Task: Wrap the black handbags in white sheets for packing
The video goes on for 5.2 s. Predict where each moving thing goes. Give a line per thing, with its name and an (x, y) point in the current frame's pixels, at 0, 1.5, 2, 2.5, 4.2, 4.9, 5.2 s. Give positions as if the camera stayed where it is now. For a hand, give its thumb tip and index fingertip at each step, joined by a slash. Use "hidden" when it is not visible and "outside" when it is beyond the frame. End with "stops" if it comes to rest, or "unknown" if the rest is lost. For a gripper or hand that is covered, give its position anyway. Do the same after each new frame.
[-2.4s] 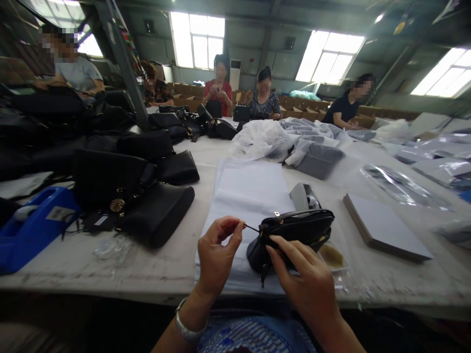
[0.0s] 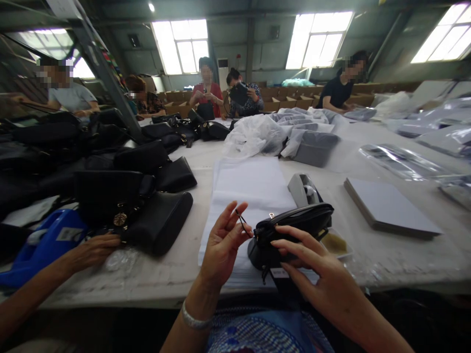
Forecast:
black handbag: (291, 233) (287, 237) (261, 258) (293, 239) (277, 219) (92, 130) (84, 121)
black hang tag with cord: (283, 281) (254, 228) (250, 240) (257, 244) hidden hidden hidden
left hand: (242, 226)/(236, 203) (251, 226)/(236, 199) (255, 233)/(254, 204) (263, 251)/(280, 222) (253, 221)/(254, 217) (102, 145)/(105, 148) (134, 226)/(131, 222)
right hand: (289, 261)/(274, 245) (263, 238)/(256, 213) unknown

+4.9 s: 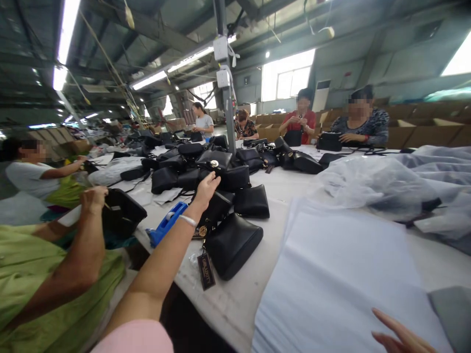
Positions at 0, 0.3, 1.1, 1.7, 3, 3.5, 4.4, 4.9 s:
black handbag: (233, 245) (237, 244) (259, 239) (362, 347) (336, 282) (342, 286) stops
white wrapping sheet: (342, 279) (342, 279) (342, 279) (342, 279) (342, 279) (342, 279) (340, 236) (343, 234)
left hand: (220, 177)/(219, 176) (216, 241)/(214, 235) (201, 233)/(205, 229) (262, 241)/(286, 242) (291, 282)/(296, 264) (340, 298)/(347, 264) (331, 300)/(341, 263) (329, 298)/(342, 264)

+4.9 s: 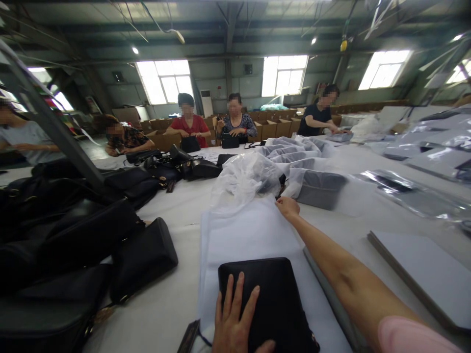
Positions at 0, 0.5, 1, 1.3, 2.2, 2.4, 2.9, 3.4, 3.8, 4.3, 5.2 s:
black handbag: (265, 304) (265, 304) (265, 304) (265, 304) (265, 304) (265, 304) (257, 306) (263, 284) (263, 289) stops
white wrapping sheet: (249, 240) (253, 243) (275, 269) (277, 251) outside outside (324, 350) (283, 300) (275, 308) (283, 326) (279, 349)
left hand: (259, 335)/(256, 287) (257, 336)/(256, 288) (241, 224)/(247, 198) (250, 216)/(251, 213) (240, 289)/(242, 273) (243, 272)/(242, 256) (244, 284)/(245, 270) (225, 315)/(239, 309) (231, 331)/(239, 325) (268, 343)/(268, 311) (273, 342)/(273, 307)
right hand: (275, 201)/(278, 202) (281, 197)/(279, 198) (308, 232)/(304, 230) (330, 249)/(327, 250) (363, 346)/(349, 313) outside/(334, 309) (292, 325)/(289, 333) (291, 300)/(287, 296) outside (285, 331)/(271, 311) outside

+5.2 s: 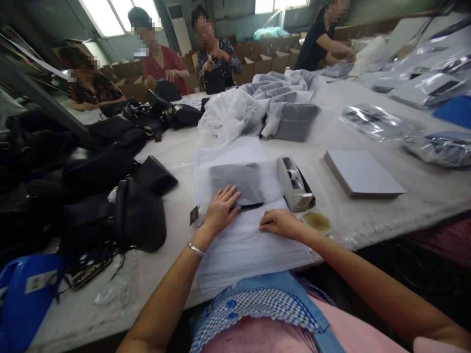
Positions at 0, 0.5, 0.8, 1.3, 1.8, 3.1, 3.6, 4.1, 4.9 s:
white wrapping sheet: (239, 201) (238, 197) (238, 194) (238, 192) (235, 189) (239, 183) stops
left hand: (240, 207)/(241, 193) (243, 220)/(238, 196) (227, 218)/(235, 213) (212, 218)/(225, 212) (208, 203)/(216, 202) (237, 198)/(242, 189) (240, 202)/(243, 191) (240, 202)/(243, 191) (240, 200)/(238, 183)
right hand: (261, 228)/(260, 229) (256, 198)/(257, 200) (251, 216)/(245, 197) (266, 205)/(252, 203) (263, 201)/(253, 198) (288, 174)/(284, 168) (303, 184)/(300, 189) (315, 205)/(310, 210) (285, 180)/(280, 182)

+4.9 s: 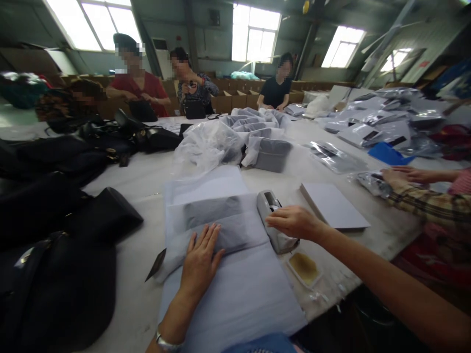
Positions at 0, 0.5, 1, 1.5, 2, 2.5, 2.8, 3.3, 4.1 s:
right hand: (270, 224)/(265, 225) (229, 218)/(234, 213) (282, 220)/(283, 215) (297, 232)/(293, 230) (296, 250)/(294, 255) (307, 233)/(298, 232) (238, 229)/(241, 228) (203, 228)/(207, 219) (233, 251)/(218, 228)

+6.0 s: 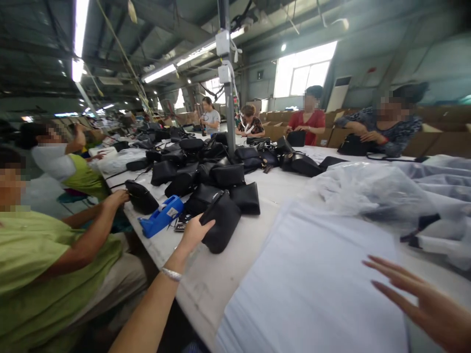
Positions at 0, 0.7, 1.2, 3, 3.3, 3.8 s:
black handbag: (221, 222) (298, 272) (316, 275) stops
left hand: (214, 222)/(211, 216) (265, 275)/(270, 261) (263, 243)/(259, 231) (296, 286)/(311, 271) (296, 287)/(312, 271) unknown

